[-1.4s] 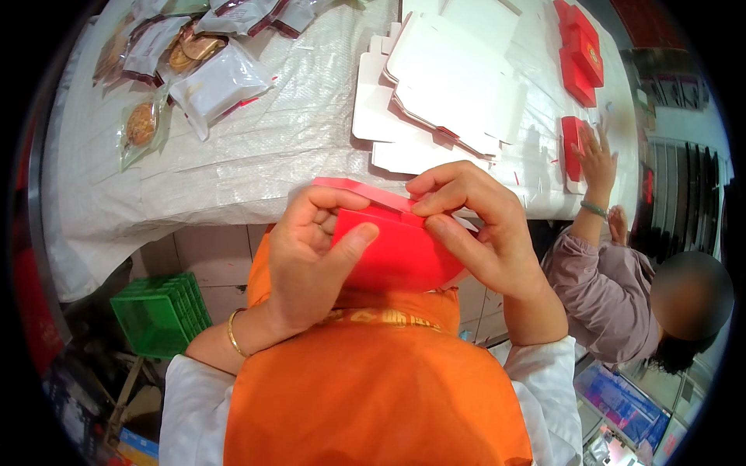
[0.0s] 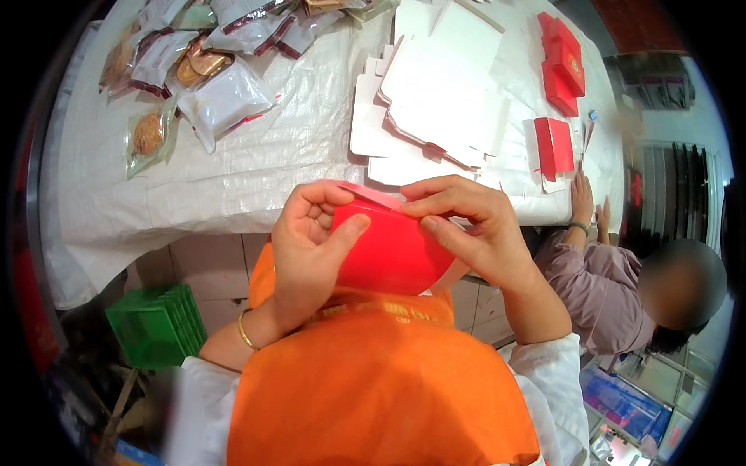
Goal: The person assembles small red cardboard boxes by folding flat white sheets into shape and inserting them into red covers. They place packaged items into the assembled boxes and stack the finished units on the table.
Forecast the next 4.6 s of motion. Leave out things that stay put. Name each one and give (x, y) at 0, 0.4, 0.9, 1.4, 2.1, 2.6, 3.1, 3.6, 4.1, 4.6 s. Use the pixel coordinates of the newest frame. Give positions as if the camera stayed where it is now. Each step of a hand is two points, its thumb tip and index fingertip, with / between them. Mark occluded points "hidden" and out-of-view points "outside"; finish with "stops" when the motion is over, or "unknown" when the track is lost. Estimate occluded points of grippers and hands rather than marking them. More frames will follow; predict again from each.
red cardboard box: (390, 249) (389, 250) (389, 250) (394, 251) (414, 169) (421, 190) (430, 230) (427, 255) (422, 256) (412, 261)
left hand: (360, 219)/(344, 195) (356, 219)/(339, 195) (362, 220)/(345, 197) (369, 222)/(353, 198) (332, 137)/(303, 74) (389, 190)/(344, 110) (388, 230)/(355, 129) (381, 227)/(389, 195) (375, 211)/(382, 199) (362, 208)/(377, 213)
right hand: (429, 221)/(410, 208) (432, 227)/(408, 211) (431, 232)/(410, 217) (428, 231)/(414, 222) (469, 173)/(478, 108) (477, 189)/(501, 136) (484, 216)/(502, 151) (530, 212)/(479, 166) (503, 209)/(447, 204) (472, 215)/(452, 221)

